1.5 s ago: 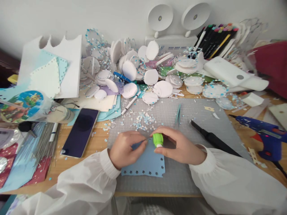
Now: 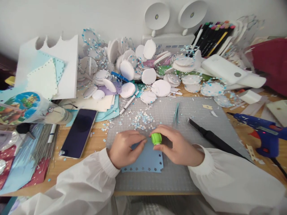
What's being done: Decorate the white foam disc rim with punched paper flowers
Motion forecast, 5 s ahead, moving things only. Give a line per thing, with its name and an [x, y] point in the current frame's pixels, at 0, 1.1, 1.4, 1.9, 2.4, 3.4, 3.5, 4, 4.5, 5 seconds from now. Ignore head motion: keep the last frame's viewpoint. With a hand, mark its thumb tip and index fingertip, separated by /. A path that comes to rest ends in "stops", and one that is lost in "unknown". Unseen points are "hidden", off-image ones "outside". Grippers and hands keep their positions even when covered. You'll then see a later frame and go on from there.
green flower paper punch: [157, 139] [157, 145] [155, 147] [157, 146] [149, 148] stops
blue punched paper sheet: [143, 159] [146, 168] [144, 170] [147, 165] [142, 158] stops
teal tweezers: [176, 113] [176, 113] [176, 113] [176, 113] [176, 114] [169, 128] [167, 130] [165, 133] stops
left hand: [146, 141]/[149, 144] [164, 159]/[148, 145] [162, 160]/[148, 147] [163, 154]/[150, 147] [151, 156]/[151, 139] [154, 156]/[155, 139] stops
right hand: [154, 145]/[153, 138] [156, 149]/[156, 146] [154, 151]/[156, 148] [156, 148]/[151, 144] [172, 114]/[178, 111] [166, 133]/[165, 129] [163, 136]/[161, 132] [161, 140]/[158, 136] stops

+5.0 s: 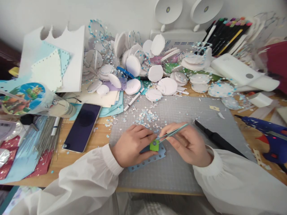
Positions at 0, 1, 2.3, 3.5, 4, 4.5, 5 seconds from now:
green flower paper punch: [154, 146] [155, 146] [151, 138] [189, 106] stops
blue punched paper sheet: [146, 158] [146, 158] [147, 155] [101, 82] [72, 62] [68, 67] [68, 67]
teal tweezers: [173, 133] [167, 127] [174, 109] [181, 119] stops
white foam disc with flowered rim: [154, 94] [154, 94] [154, 94] [154, 94] [154, 94] [158, 100] [152, 162]
left hand: [159, 154]/[158, 138] [159, 153]/[158, 138] [158, 148]/[157, 136] [87, 87]/[83, 87] [67, 64]/[80, 62] [79, 80]/[88, 74] [157, 188]/[160, 138]
right hand: [169, 139]/[166, 136] [164, 129]/[164, 131] [177, 119]/[176, 110] [190, 110]/[191, 106] [187, 106]/[186, 98] [166, 91]/[162, 93] [172, 158]/[163, 160]

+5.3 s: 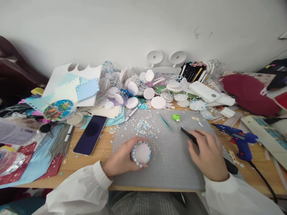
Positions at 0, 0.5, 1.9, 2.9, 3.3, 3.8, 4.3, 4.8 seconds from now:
teal tweezers: [165, 122] [165, 122] [164, 117] [165, 125] [166, 126] [167, 127] [165, 132] [165, 133]
white foam disc with flowered rim: [142, 153] [144, 150] [148, 145] [148, 149] [148, 148] [148, 147] [142, 136] [142, 134]
black utility knife: [207, 149] [207, 135] [202, 131] stops
left hand: [145, 167]/[146, 142] [145, 167]/[142, 132] [147, 161]/[151, 137] [148, 165]/[151, 146] [147, 165]/[151, 146] [147, 165]/[151, 145] [145, 151]/[140, 135] [144, 146]/[137, 126]
right hand: [189, 142]/[189, 131] [192, 128]/[191, 121] [162, 121]/[163, 120] [159, 129]/[163, 128] [159, 131]/[162, 132] [160, 132]/[161, 132] [159, 136]/[159, 136] [160, 137]/[159, 137]

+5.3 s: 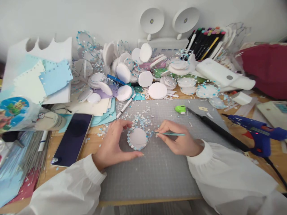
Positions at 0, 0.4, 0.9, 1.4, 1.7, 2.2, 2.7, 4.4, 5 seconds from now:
teal tweezers: [170, 134] [173, 133] [175, 131] [177, 123] [178, 121] [165, 146] [170, 146] [171, 158] outside
tiny white paper flower: hidden hidden hidden [158, 128] [157, 128] [142, 155] hidden hidden [150, 180]
left hand: [141, 153]/[132, 125] [141, 152]/[133, 126] [141, 152]/[134, 127] [139, 148]/[134, 131] [138, 147]/[135, 132] [142, 158]/[143, 153] [134, 151]/[138, 150] [139, 161]/[141, 169] [171, 208]/outside
right hand: [159, 135]/[162, 137] [164, 135]/[165, 135] [164, 133]/[166, 135] [162, 126]/[168, 128] [166, 125]/[173, 126] [155, 152]/[162, 150] [159, 149]/[165, 147] [164, 157]/[169, 162] outside

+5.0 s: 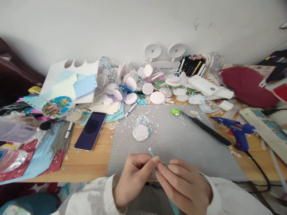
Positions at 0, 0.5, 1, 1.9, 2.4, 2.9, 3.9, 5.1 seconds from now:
teal tweezers: [161, 175] [136, 181] [131, 165] [134, 158] stops
blue hot glue gun: [235, 128] [235, 128] [250, 128] [170, 127] [169, 128] [168, 127] [166, 126] [164, 124]
tiny white paper flower: [150, 149] [137, 152] [135, 138] [146, 141] stops
left hand: [162, 158]/[151, 178] [142, 157]/[139, 176] [138, 144]/[134, 161] [145, 146]/[138, 160] stops

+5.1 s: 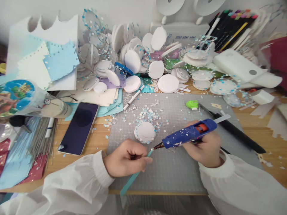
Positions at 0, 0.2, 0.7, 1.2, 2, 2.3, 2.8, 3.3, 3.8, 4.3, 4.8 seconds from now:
teal tweezers: [136, 173] [136, 172] [136, 173] [136, 173] [136, 177] [137, 177] [138, 177] [143, 178] [151, 186] [187, 132] [180, 134]
blue hot glue gun: [189, 134] [190, 136] [193, 137] [197, 141] [234, 134] [247, 130] [248, 125] [243, 131] stops
tiny white paper flower: [152, 149] [152, 149] [152, 149] [152, 149] [151, 149] [152, 148] [151, 147] [150, 145] [148, 143] [158, 142] [152, 142]
left hand: [152, 160]/[139, 173] [152, 159]/[139, 172] [152, 160]/[138, 173] [153, 160]/[137, 173] [154, 162]/[142, 175] [156, 163]/[142, 175] [156, 162]/[142, 174] [156, 161]/[151, 174] [155, 157]/[133, 171] [147, 147]/[146, 142] [142, 146]/[146, 140]
right hand: [180, 135]/[183, 138] [180, 135]/[184, 137] [182, 137]/[188, 141] [184, 138]/[189, 138] [205, 130]/[217, 136] [223, 134]/[234, 144] [228, 129]/[235, 129] unknown

